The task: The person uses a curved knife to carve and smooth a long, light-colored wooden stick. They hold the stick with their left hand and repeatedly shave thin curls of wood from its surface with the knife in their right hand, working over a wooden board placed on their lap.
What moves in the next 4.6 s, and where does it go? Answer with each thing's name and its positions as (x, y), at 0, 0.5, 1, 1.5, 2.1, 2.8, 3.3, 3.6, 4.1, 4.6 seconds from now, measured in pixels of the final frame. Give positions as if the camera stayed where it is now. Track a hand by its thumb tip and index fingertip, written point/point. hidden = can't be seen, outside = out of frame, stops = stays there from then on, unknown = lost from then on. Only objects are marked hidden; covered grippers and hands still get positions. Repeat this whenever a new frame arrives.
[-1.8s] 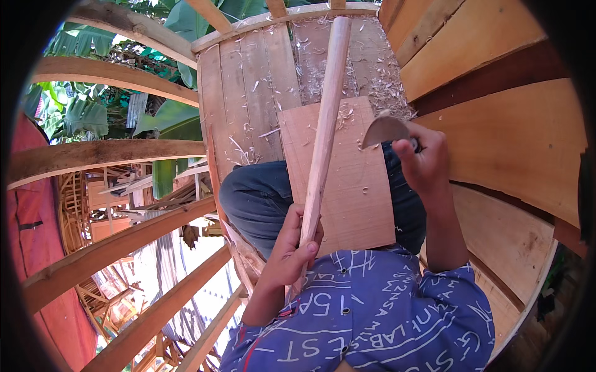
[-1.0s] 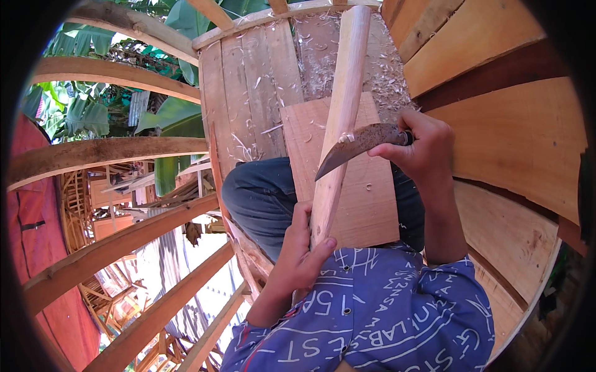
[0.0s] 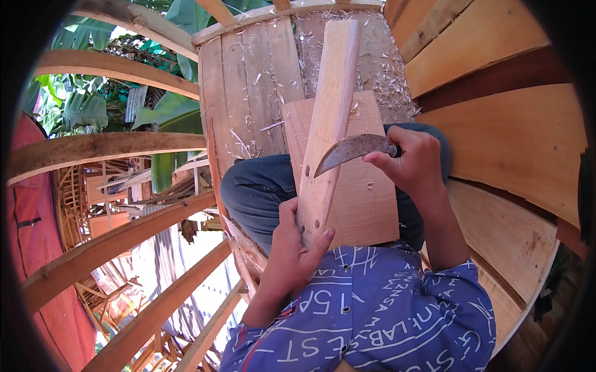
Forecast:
long pale wooden stick: (320, 166) (363, 191) (322, 170) (321, 169) (314, 169) (307, 154) (371, 134) (364, 146) (358, 122) (357, 135)
curved carving knife: (363, 145) (468, 59) (368, 134) (361, 155) (366, 152) (388, 116) (408, 116) (426, 107) (395, 128) (377, 155)
left hand: (330, 229)/(304, 200) (351, 250)/(327, 218) (334, 232)/(298, 205) (332, 230)/(295, 203) (326, 226)/(293, 202) (328, 213)/(293, 186) (359, 222)/(333, 177) (351, 213)/(326, 194) (356, 201)/(326, 183) (377, 206)/(355, 171)
right hand: (357, 162)/(394, 151) (459, 69)/(464, 103) (367, 149)/(401, 148) (364, 165)/(397, 162) (371, 161)/(392, 160) (386, 131)/(386, 142) (380, 143)/(377, 139) (412, 116)/(398, 131) (399, 141)/(387, 165) (380, 164)/(392, 170)

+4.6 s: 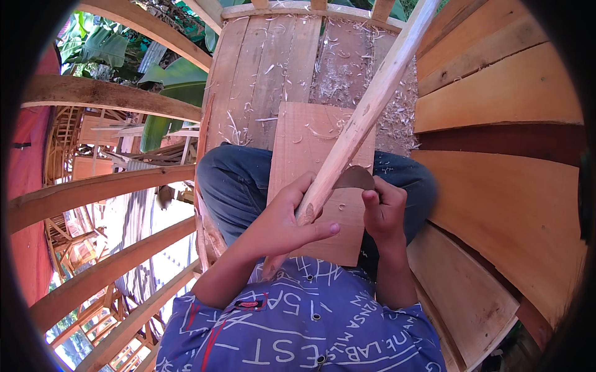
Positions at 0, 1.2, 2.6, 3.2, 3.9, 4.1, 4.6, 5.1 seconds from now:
long pale wooden stick: (343, 153) (339, 153) (338, 158) (345, 151) (328, 141) (335, 138) (320, 144) (333, 140)
curved carving knife: (358, 179) (355, 187) (343, 184) (363, 160) (348, 148) (345, 169) (325, 183) (342, 164)
left hand: (340, 230)/(331, 188) (328, 232)/(320, 197) (316, 247)/(320, 206) (313, 257)/(316, 219) (307, 242)/(302, 218) (294, 244)/(295, 212) (292, 239)/(295, 205) (295, 245)/(296, 212)
right hand: (357, 188)/(370, 197) (350, 200)/(384, 204) (340, 198)/(381, 199) (356, 173)/(402, 178) (353, 169)/(376, 168) (357, 220)/(351, 200) (341, 221)/(339, 201) (351, 210)/(349, 192)

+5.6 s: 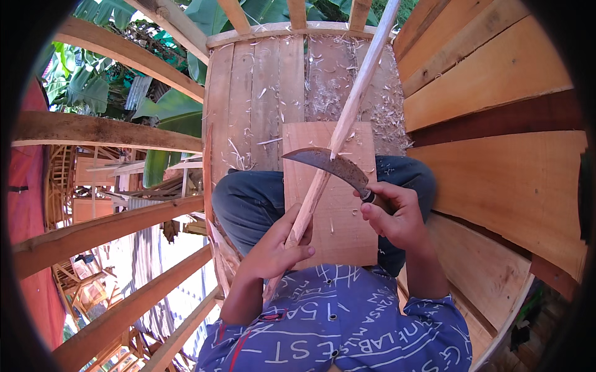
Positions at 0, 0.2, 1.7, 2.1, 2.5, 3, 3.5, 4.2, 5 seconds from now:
long pale wooden stick: (336, 147) (340, 147) (341, 149) (343, 147) (337, 149) (348, 162) (343, 158) (331, 150) (343, 162)
curved carving knife: (342, 168) (345, 167) (343, 168) (349, 165) (355, 171) (366, 165) (389, 158) (344, 192) (352, 200)
left hand: (317, 253)/(312, 222) (321, 251)/(314, 221) (313, 257)/(315, 228) (312, 257)/(313, 231) (309, 258)/(310, 233) (323, 259)/(321, 231) (321, 257)/(319, 227) (323, 241)/(306, 210) (333, 251)/(318, 221)
right hand: (358, 217)/(354, 204) (360, 212)/(357, 199) (364, 207)/(356, 196) (366, 208)/(360, 193) (371, 210)/(363, 201) (375, 210)/(370, 202) (386, 200)/(384, 195) (351, 208)/(367, 206) (356, 211)/(379, 211)

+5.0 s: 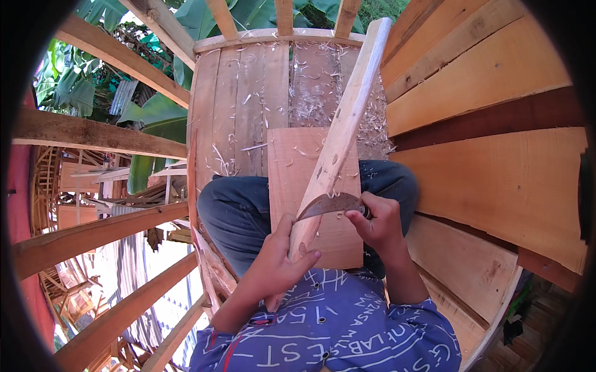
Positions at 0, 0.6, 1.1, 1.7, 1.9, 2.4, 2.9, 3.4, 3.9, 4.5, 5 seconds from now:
long pale wooden stick: (328, 166) (333, 178) (304, 167) (338, 193) (349, 201) (365, 159) (342, 158) (350, 157) (362, 179) (345, 162) (331, 153)
curved carving knife: (337, 203) (361, 167) (336, 204) (385, 150) (422, 144) (376, 178) (366, 199) (351, 211) (423, 174) (346, 213) (336, 220)
left hand: (320, 253)/(304, 224) (322, 262)/(305, 234) (308, 250)/(291, 222) (325, 267)/(304, 236) (333, 274)/(309, 242) (341, 250)/(317, 215) (326, 250)/(323, 216) (323, 258)/(322, 221) (334, 281)/(333, 260) (331, 267)/(329, 240) (328, 256)/(314, 224)
right hand: (341, 214)/(364, 213) (368, 174)/(388, 184) (343, 212)/(361, 214) (383, 168)/(392, 181) (418, 160)/(414, 182) (343, 210)/(339, 200) (363, 212)/(359, 218) (351, 218)/(374, 213) (414, 184)/(414, 196) (345, 220)/(370, 215) (336, 231)/(361, 222)

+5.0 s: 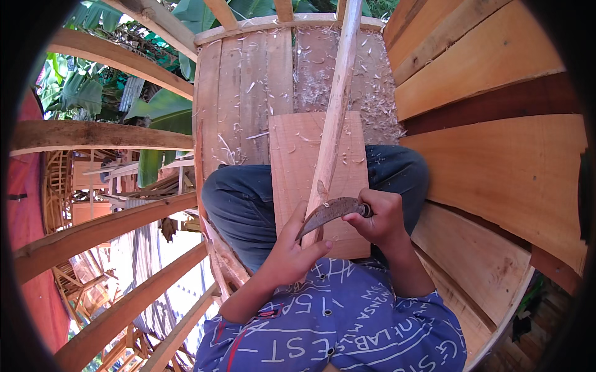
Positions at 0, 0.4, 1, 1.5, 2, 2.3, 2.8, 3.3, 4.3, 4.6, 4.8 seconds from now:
long pale wooden stick: (332, 138) (343, 141) (356, 162) (330, 138) (336, 137) (336, 143) (336, 131) (338, 131) (335, 129) stops
curved carving knife: (338, 207) (350, 199) (458, 135) (346, 181) (339, 203) (371, 159) (337, 213) (337, 202) (346, 186) (338, 185) (339, 175)
left hand: (329, 246)/(317, 212) (338, 248)/(331, 213) (340, 260)/(334, 240) (336, 248)/(324, 216) (336, 241)/(316, 210) (339, 249)/(318, 219) (334, 239)/(312, 207) (332, 241)/(310, 212) (321, 227)/(291, 201) (312, 224)/(283, 199) (310, 225)/(282, 202)
right hand: (338, 219)/(366, 210) (347, 210)/(381, 200) (442, 148)/(442, 170) (359, 182)/(382, 191) (344, 210)/(368, 207) (377, 171)/(394, 181) (338, 217)/(360, 209) (347, 202)/(366, 202) (346, 195)/(361, 200) (342, 194)/(365, 196) (346, 183)/(372, 188)

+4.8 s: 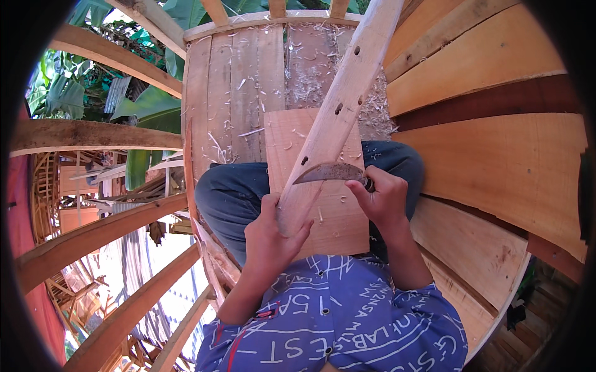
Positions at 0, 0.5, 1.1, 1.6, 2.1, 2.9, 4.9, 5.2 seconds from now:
long pale wooden stick: (332, 128) (330, 138) (336, 141) (351, 167) (340, 149) (339, 153) (360, 163) (337, 137)
curved carving knife: (339, 171) (372, 147) (351, 176) (383, 158) (346, 187) (339, 189) (421, 122) (340, 174)
left hand: (311, 222)/(282, 200) (302, 227)/(277, 204) (318, 244)/(301, 211) (321, 267)/(314, 231) (322, 258)/(309, 219) (314, 268)/(303, 241) (316, 255)/(298, 226) (317, 230)/(286, 205)
right hand: (346, 179)/(372, 184) (373, 162)/(392, 173) (354, 185)/(379, 182) (382, 164)/(402, 170) (349, 197)/(374, 192) (345, 198)/(369, 197) (414, 137)/(414, 155) (345, 183)/(359, 186)

